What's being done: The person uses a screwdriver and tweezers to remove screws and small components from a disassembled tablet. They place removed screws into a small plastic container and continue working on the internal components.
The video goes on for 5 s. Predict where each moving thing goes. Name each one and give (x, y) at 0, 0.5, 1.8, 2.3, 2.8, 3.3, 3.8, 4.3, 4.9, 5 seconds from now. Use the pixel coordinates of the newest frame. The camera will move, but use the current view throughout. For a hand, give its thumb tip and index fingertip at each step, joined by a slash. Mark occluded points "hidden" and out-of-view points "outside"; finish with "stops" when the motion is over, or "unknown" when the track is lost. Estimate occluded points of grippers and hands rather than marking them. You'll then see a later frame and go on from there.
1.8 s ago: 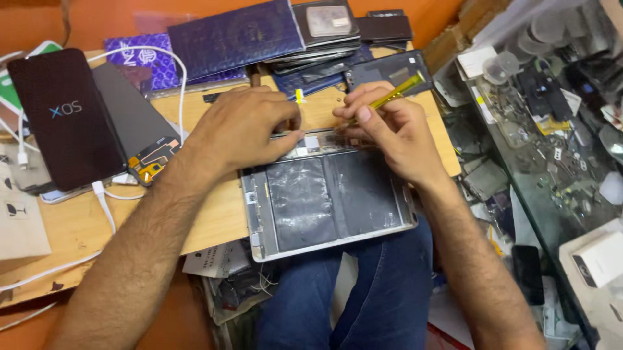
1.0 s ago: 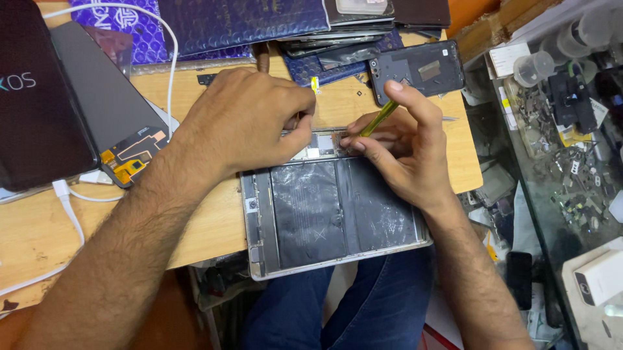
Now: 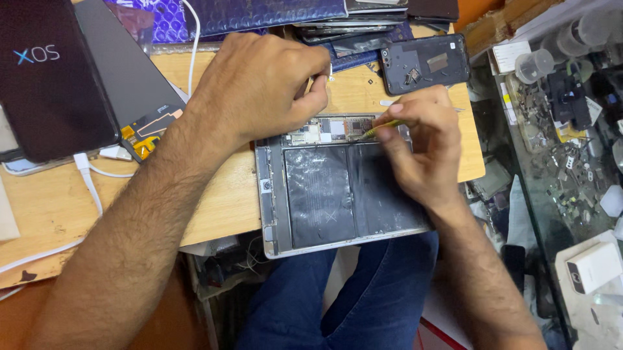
yellow-green screwdriver: (383, 127) (346, 127) (404, 61) (435, 54) (528, 190) (522, 66) (488, 147) (511, 127) stops
small clear plastic screw box: outside outside outside outside outside (417, 17) (393, 118) (387, 107) stops
left hand: (311, 85)/(298, 85) (281, 66)/(270, 63) (282, 81)/(281, 77) (298, 80)/(289, 77) (358, 7)/(329, 22) (414, 151)/(394, 139) (443, 166)/(434, 160) (438, 136)/(441, 121) (446, 134)/(451, 118) (446, 135)/(456, 119)
right hand: (379, 122)/(398, 99) (362, 115)/(366, 93) (385, 73)/(467, 12) (421, 67)/(510, 5) (475, 172)/(489, 153) (438, 82)/(463, 34) (441, 168)/(455, 134) (478, 135)/(481, 107) (477, 130)/(484, 116) (479, 132)/(484, 110)

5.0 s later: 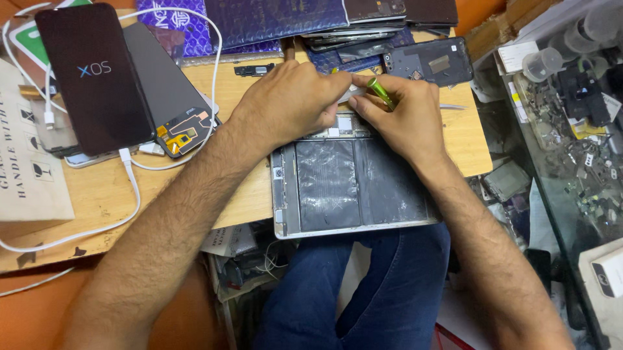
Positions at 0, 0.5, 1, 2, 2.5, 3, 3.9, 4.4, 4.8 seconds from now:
yellow-green screwdriver: (382, 93) (392, 95) (381, 83) (377, 87) (374, 98) (376, 95) (294, 86) (442, 87) (475, 91)
small clear plastic screw box: (349, 94) (360, 92) (354, 88) (342, 93) (339, 99) (343, 97) (290, 78) (307, 76) (307, 76)
left hand: (328, 103)/(331, 89) (344, 100)/(342, 85) (340, 91)/(332, 80) (328, 106)/(309, 105) (327, 108)/(323, 93) (331, 111)/(325, 96) (239, 23)/(242, 27) (266, 52)/(285, 41) (299, 47)/(307, 52)
right hand: (352, 99)/(357, 80) (363, 106)/(372, 69) (346, 102)/(361, 62) (352, 89)/(358, 76) (348, 107)/(355, 87) (350, 106)/(358, 85) (272, 96)/(298, 74) (457, 72)/(424, 68) (495, 88)/(498, 64)

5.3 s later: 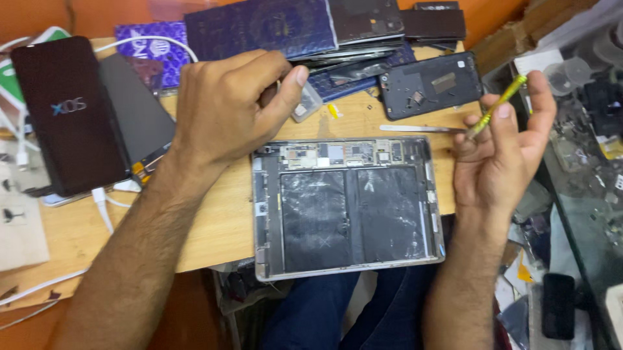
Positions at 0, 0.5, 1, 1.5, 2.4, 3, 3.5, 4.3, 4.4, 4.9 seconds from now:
yellow-green screwdriver: (494, 111) (512, 113) (530, 118) (566, 145) (396, 177) (392, 177) (381, 182) (383, 189) (380, 189) (380, 193)
left hand: (299, 75)/(284, 85) (337, 98)/(328, 101) (338, 114)/(339, 112) (350, 168)/(339, 144) (317, 209)/(312, 169) (315, 210)/(307, 171) (272, 125)/(263, 116) (278, 127)/(263, 117) (278, 127)/(263, 116) (271, 124)/(257, 115)
right hand: (504, 105)/(541, 80) (488, 120)/(592, 80) (517, 126)/(604, 90) (540, 146)/(566, 115) (382, 197)/(394, 179) (379, 202)/(389, 182) (375, 202)/(382, 184) (373, 209)/(378, 188) stops

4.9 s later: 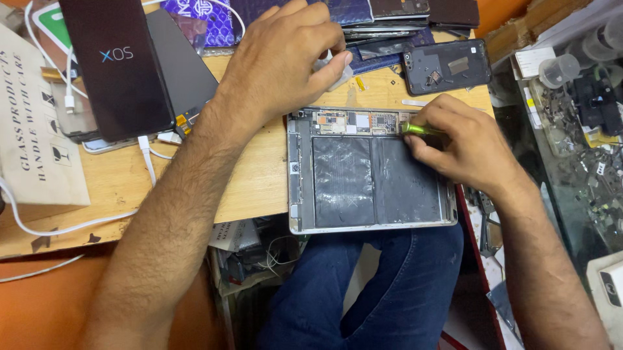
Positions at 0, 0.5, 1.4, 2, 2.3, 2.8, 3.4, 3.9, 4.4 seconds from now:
yellow-green screwdriver: (422, 130) (392, 139) (337, 150) (328, 153) (349, 140) (434, 157) (551, 137) (578, 143) (590, 147)
left hand: (346, 59)/(331, 52) (334, 54)/(321, 45) (331, 53)/(315, 46) (339, 68)/(296, 93) (340, 68)/(292, 101) (302, 108)/(300, 102) (332, 120)/(321, 112) (362, 133)/(349, 127) (372, 140)/(357, 135)
right hand: (412, 145)/(416, 128) (374, 137)/(337, 129) (327, 170)/(309, 119) (319, 176)/(312, 119) (330, 166)/(311, 123) (428, 160)/(408, 131) (539, 125)/(537, 111) (565, 129)/(563, 117) (576, 133)/(573, 121)

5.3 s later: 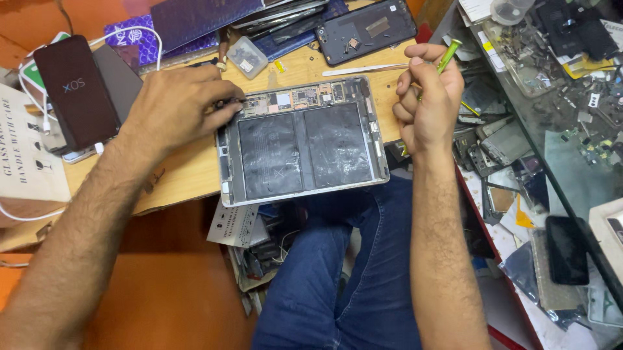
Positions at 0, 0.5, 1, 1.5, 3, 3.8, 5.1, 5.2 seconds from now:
yellow-green screwdriver: (439, 67) (431, 70) (411, 66) (399, 125) (369, 214) (345, 239) (235, 107) (228, 99)
opened tablet: (301, 142) (301, 142) (301, 142) (301, 142) (288, 176) (280, 189) (245, 198) (244, 197)
left hand: (236, 110)/(231, 98) (218, 107)/(217, 100) (188, 93)/(189, 92) (184, 101)/(191, 98) (206, 110)/(203, 108) (209, 116)/(200, 104) (214, 110)/(213, 93) (212, 110)/(212, 92)
right hand: (417, 60)/(415, 49) (410, 63)/(407, 52) (394, 59)/(390, 53) (376, 118)/(380, 112) (354, 213)/(353, 204) (328, 245)/(334, 226) (226, 120)/(232, 110) (221, 116)/(225, 102)

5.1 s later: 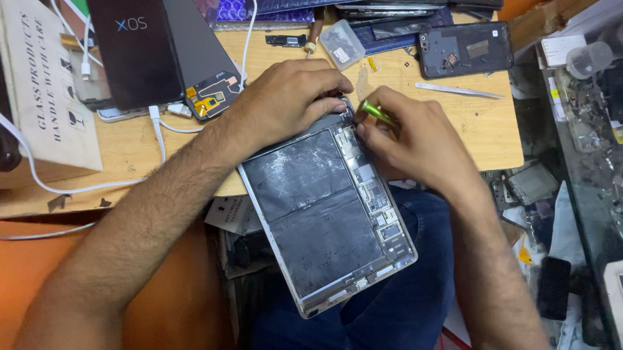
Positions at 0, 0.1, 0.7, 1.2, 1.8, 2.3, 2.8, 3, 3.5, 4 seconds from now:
yellow-green screwdriver: (378, 114) (369, 102) (360, 97) (365, 100) (359, 98) (366, 95) (364, 97) (364, 104) stops
left hand: (344, 110)/(345, 89) (342, 109)/(345, 88) (339, 105)/(343, 78) (340, 107)/(345, 76) (338, 103)/(344, 61) (341, 106)/(348, 61) (341, 106)/(348, 60) (339, 104)/(349, 61) (325, 68)/(336, 41) (317, 92)/(331, 66)
right hand: (365, 127)/(369, 115) (356, 119)/(359, 104) (353, 121)/(345, 100) (356, 120)/(347, 105) (354, 119)/(350, 106) (357, 118)/(355, 106) (350, 119)/(359, 103) (352, 121)/(358, 108) (360, 123)/(362, 109) (362, 123)/(370, 109)

